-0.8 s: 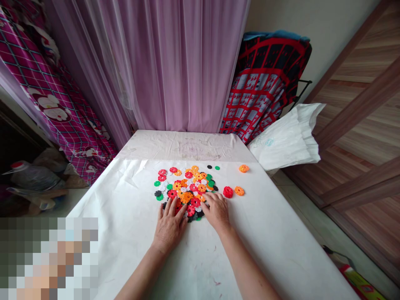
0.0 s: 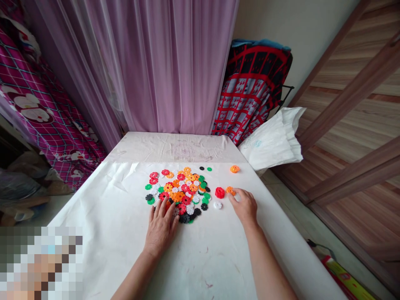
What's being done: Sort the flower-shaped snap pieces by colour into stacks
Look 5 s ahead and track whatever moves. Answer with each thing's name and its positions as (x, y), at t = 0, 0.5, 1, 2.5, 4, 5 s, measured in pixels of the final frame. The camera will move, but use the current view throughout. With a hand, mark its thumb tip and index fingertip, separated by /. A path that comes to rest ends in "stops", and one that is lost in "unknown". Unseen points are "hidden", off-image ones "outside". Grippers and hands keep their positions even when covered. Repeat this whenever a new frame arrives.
left hand: (176, 216)/(175, 204) (175, 216)/(174, 205) (174, 216)/(174, 205) (175, 216)/(175, 205) (173, 214)/(174, 204) (151, 211)/(151, 201)
right hand: (231, 193)/(231, 191) (232, 192)/(231, 190) (233, 191)/(231, 188) (236, 184)/(237, 186) (231, 191)/(228, 183) (196, 191)/(195, 183)

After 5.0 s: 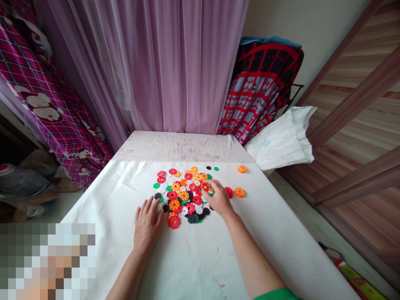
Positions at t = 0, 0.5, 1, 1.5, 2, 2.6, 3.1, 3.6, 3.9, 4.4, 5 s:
orange flower piece: (206, 187) (242, 189) (240, 190) (240, 191) (240, 191) hidden hidden hidden hidden hidden hidden
orange flower piece: (184, 196) (184, 196) (184, 196) (185, 195) (189, 191) (243, 189) (241, 189) (240, 191) (240, 191) (240, 191) hidden
orange flower piece: (174, 205) (174, 205) (174, 205) (174, 205) (174, 205) (174, 205) (174, 205) (175, 204) (174, 204) (252, 193) (242, 189)
red flower piece: (174, 222) (174, 222) (174, 222) (174, 222) (174, 222) (174, 222) (174, 222) (174, 222) (174, 222) (171, 215) (162, 205)
left hand: (160, 209)/(159, 200) (160, 209)/(159, 200) (160, 209)/(159, 201) (161, 210)/(161, 201) (161, 210)/(161, 201) (161, 210)/(161, 201) (161, 209)/(160, 201) (157, 210)/(160, 200) (160, 210)/(162, 204) (171, 219)/(169, 210) (159, 202)/(159, 204)
right hand: (204, 190)/(203, 183) (239, 193)/(241, 185) (240, 193)/(241, 185) (187, 198)/(186, 193) (189, 195)/(188, 187) (242, 192)/(241, 187) (241, 192)/(239, 187) (176, 208)/(177, 202) (173, 206)/(174, 198) (249, 194)/(250, 190) (240, 191)/(239, 189)

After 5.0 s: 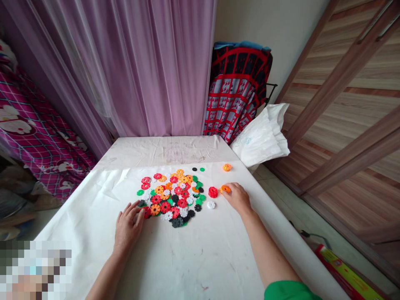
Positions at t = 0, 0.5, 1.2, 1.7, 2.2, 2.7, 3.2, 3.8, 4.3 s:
stack of orange flower pieces: (225, 191) (225, 191) (225, 191) (225, 191) (225, 189) (231, 178) (229, 173) stops
orange flower piece: (155, 209) (155, 209) (177, 195) (226, 188) (225, 188) hidden hidden hidden hidden
red flower piece: (146, 212) (138, 215) stops
left hand: (143, 210)/(144, 212) (135, 213)/(137, 209) stops
right hand: (225, 190)/(224, 188) (162, 212)/(160, 206) (181, 198)/(181, 191) (227, 191)/(226, 187) (224, 193)/(225, 181) (231, 180)/(239, 169) (227, 176)/(236, 165) stops

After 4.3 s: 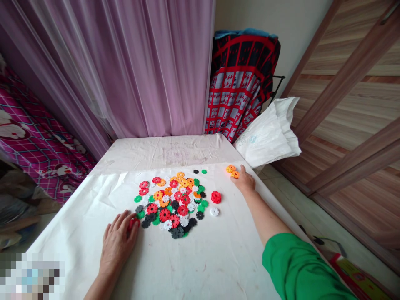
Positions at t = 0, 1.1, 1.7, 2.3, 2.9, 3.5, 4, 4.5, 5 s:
left hand: (135, 221)/(136, 216) (135, 223)/(136, 216) (135, 222)/(136, 216) (135, 223)/(135, 216) (135, 222)/(135, 215) (135, 222)/(136, 215) (136, 220)/(138, 214) (154, 239)/(148, 219) (181, 240)/(178, 218)
right hand: (233, 177)/(241, 167) (234, 178)/(240, 170) (237, 179)/(240, 176) (233, 175)/(241, 169) (232, 176)/(239, 169) (237, 175)/(242, 171) (243, 189)/(245, 184) (220, 219)/(218, 211) (186, 229)/(180, 218)

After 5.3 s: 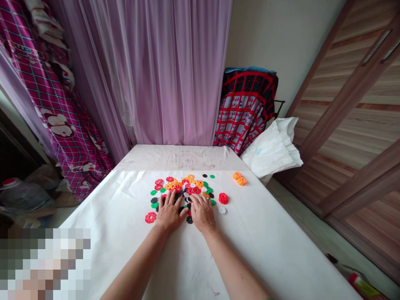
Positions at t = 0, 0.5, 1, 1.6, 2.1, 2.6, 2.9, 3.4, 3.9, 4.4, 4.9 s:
black flower piece: hidden (209, 211) (209, 212) (209, 214) (210, 218) (210, 174) (206, 174) stops
green flower piece: hidden hidden hidden hidden (206, 184) (206, 184) (206, 184) (206, 184) (206, 182) (218, 174) (214, 176)
left hand: (187, 208)/(183, 197) (153, 192)/(154, 189) (153, 192)/(153, 188) (158, 192)/(158, 188) stops
right hand: (194, 203)/(188, 196) (224, 196)/(219, 194) (210, 209)/(210, 210) (209, 215)/(208, 210) (210, 220)/(209, 211) (209, 177)/(211, 170) (206, 176)/(206, 169) (205, 178)/(205, 171) (210, 185)/(205, 181) (217, 177)/(217, 173) (214, 179)/(212, 174)

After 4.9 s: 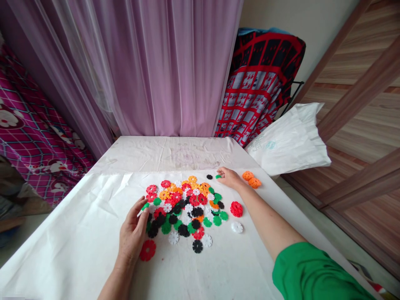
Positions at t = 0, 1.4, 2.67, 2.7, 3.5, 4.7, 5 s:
right hand: (219, 180)/(217, 174) (219, 178)/(217, 173) (224, 182)/(219, 175) (224, 180)/(220, 173) (225, 180)/(220, 173) (213, 193)/(206, 192) (220, 190)/(213, 190)

